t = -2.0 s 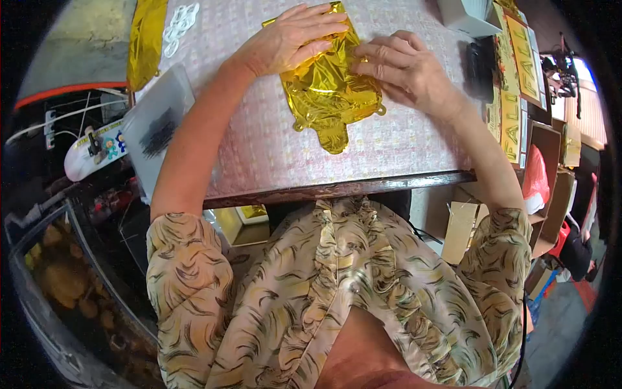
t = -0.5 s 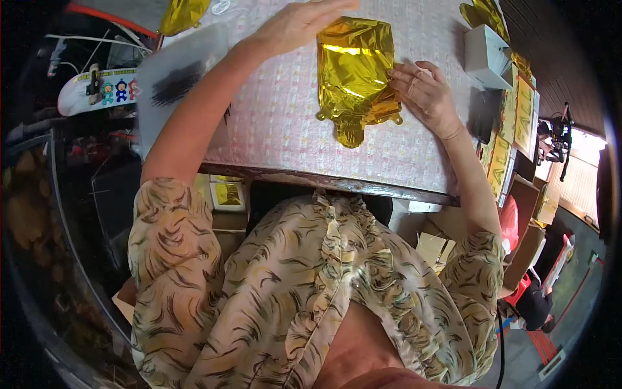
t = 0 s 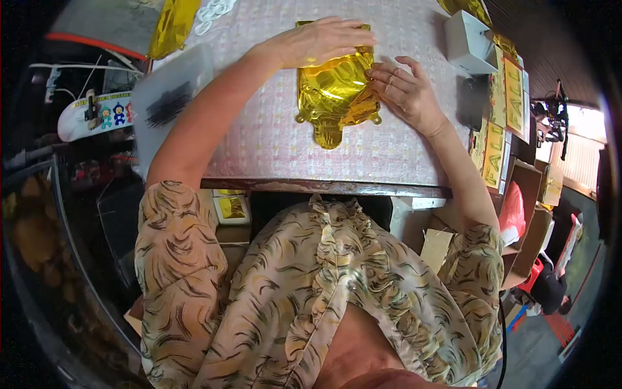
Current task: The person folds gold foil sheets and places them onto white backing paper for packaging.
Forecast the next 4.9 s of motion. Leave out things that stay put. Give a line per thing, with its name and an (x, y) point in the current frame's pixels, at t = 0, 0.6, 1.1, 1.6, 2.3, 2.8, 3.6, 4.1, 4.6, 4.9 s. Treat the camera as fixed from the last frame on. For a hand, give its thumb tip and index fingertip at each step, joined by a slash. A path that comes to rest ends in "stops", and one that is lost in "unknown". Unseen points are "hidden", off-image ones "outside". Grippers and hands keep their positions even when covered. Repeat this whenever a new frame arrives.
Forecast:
gold foil balloon sheet: (336, 78) (334, 81) (336, 71) (336, 64) (333, 61) (331, 57) (329, 58) (327, 60) stops
left hand: (352, 52)/(374, 42) (346, 56)/(366, 47) (300, 60)/(325, 48) (301, 94)/(314, 76) (307, 92)/(305, 77) (302, 86)/(292, 81) (300, 79)/(287, 85) (299, 83)/(285, 87) (299, 82)/(284, 86) (298, 89)/(283, 84)
right hand: (380, 92)/(373, 81) (381, 96)/(374, 87) (379, 94)/(375, 83) (379, 94)/(374, 81) (373, 93)/(371, 80) (369, 86)/(372, 82) (367, 76)/(372, 80) (365, 78)/(373, 81) (318, 92)/(333, 49) (319, 95)/(328, 53)

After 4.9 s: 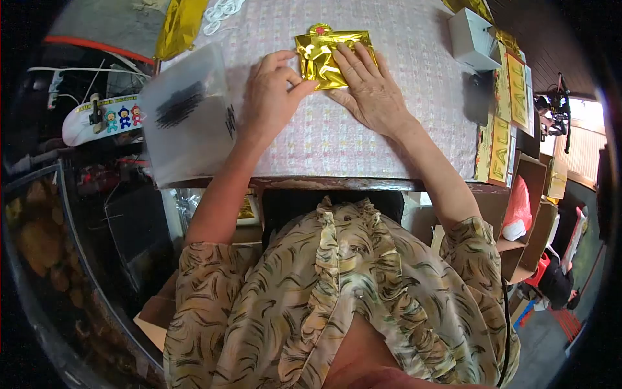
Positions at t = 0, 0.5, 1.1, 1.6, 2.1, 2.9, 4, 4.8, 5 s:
gold foil balloon sheet: (335, 59) (339, 57) (341, 58) (348, 60) (352, 85) (350, 93) (341, 82) (336, 73) (339, 72)
left hand: (311, 87)/(296, 82) (324, 77)/(320, 43) unknown
right hand: (332, 93)/(340, 52) (333, 87)/(343, 48) (359, 73)/(374, 37) (372, 87)/(381, 49) (377, 99)/(369, 85) (378, 106)/(376, 97) (378, 108)/(376, 97) (368, 99)/(378, 95) (368, 101)/(379, 95)

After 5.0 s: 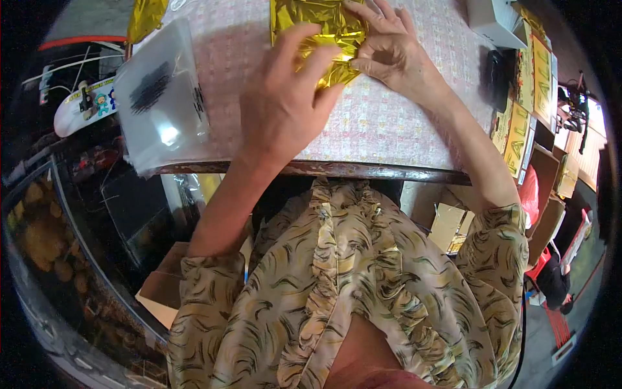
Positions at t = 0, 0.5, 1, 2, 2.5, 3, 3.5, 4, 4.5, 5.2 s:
gold foil balloon sheet: (317, 37) (320, 35) (331, 41) (327, 45) (326, 47) (331, 49) (335, 50) (330, 48) (338, 50) (338, 50)
left hand: (337, 81)/(322, 70) (334, 85)/(325, 87) (336, 70)/(326, 70) (299, 74)/(280, 74) (297, 86)/(276, 72) (329, 48)/(315, 27) (333, 44)/(313, 30) (300, 71)/(264, 40) (333, 72)/(353, 31) (330, 69)/(352, 31)
right hand: (357, 71)/(371, 64) (357, 70)/(368, 65) (367, 93)/(370, 82) (368, 78)/(376, 81) (370, 80)/(378, 81) (372, 82)/(378, 84) (372, 82)/(378, 83) (372, 82)/(374, 80) (375, 84)/(377, 82) (375, 92)/(380, 85)

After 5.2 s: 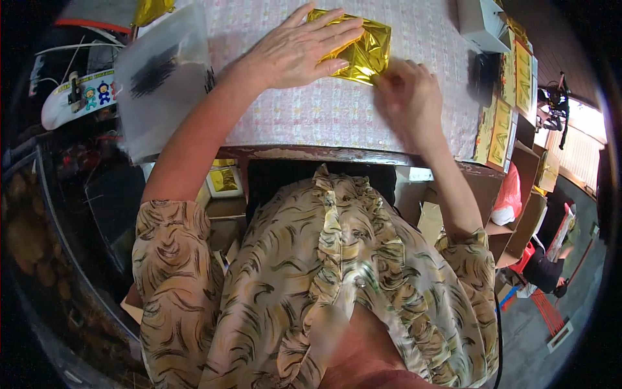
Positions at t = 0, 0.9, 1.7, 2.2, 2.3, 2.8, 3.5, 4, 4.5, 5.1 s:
gold foil balloon sheet: (350, 46) (348, 47) (347, 65) (355, 91) (357, 92) (368, 92) (398, 111) (441, 122) (533, 188) (533, 163)
white backing card with FALL print: (521, 80) (521, 80) (521, 80) (521, 80) (521, 80) (521, 80) (521, 80) (521, 80) (521, 79) (560, 94)
left hand: (342, 63)/(365, 30) (328, 64)/(343, 33) (274, 27)/outside (340, 71)/(343, 58) (344, 72)/(348, 62) (350, 63)/(356, 58) (454, 76)/(426, 69) (496, 93)/(473, 86) (512, 110)/(507, 99) (573, 104)/(574, 99)
right hand: (380, 86)/(384, 80) (351, 92)/(367, 53) (378, 83)/(365, 89) (409, 68)/(395, 55) (411, 64)/(399, 57) (418, 89)/(408, 85) (433, 115)/(426, 109) (469, 134)/(465, 130) (536, 200)/(539, 178) (535, 187)/(538, 176)

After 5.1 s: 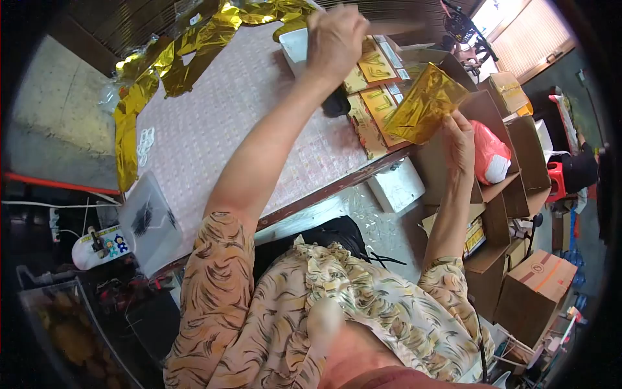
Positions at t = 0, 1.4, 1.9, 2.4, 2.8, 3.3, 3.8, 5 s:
gold foil balloon sheet: (426, 104) (223, 168) (228, 178) (233, 178) (227, 170) (227, 160) (236, 148) (248, 142)
white backing card with FALL print: (384, 27) (243, 155) (244, 167) (252, 169) (244, 161) (250, 152) (257, 144) (267, 143)
left hand: (366, 24)/(364, 19) (211, 183)/(214, 165) (217, 191)/(218, 176) (203, 185)/(219, 178) (211, 196)/(219, 184) (151, 176)/(155, 175) (144, 165)/(141, 164) (202, 189)/(202, 186)
right hand: (448, 120)/(442, 108) (243, 152)/(250, 145) (254, 160)/(258, 166) (260, 166)/(261, 166) (261, 153)/(258, 156) (247, 151)/(252, 156) (257, 139)/(257, 141) (268, 150)/(261, 142)

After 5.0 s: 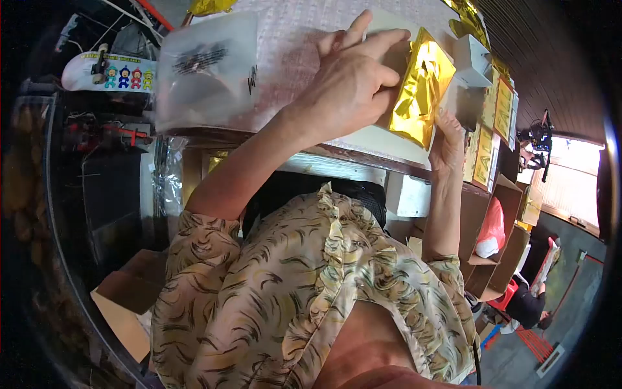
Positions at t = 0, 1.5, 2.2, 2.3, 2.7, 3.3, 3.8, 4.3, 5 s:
gold foil balloon sheet: (421, 88) (425, 131) (418, 135) (417, 135) (413, 138) (402, 121) (403, 107) (416, 106) (422, 109)
white backing card with FALL print: (400, 92) (424, 128) (416, 134) (415, 134) (411, 138) (396, 121) (395, 108) (409, 107) (417, 113)
clear plastic bag: (207, 70) (207, 70) (207, 70) (207, 70) (207, 70) (207, 70) (208, 71) (218, 69) (333, 71)
left hand: (391, 92)/(388, 88) (495, 63)/(488, 51) unknown
right hand: (435, 112)/(432, 99) (448, 145)/(444, 142) unknown

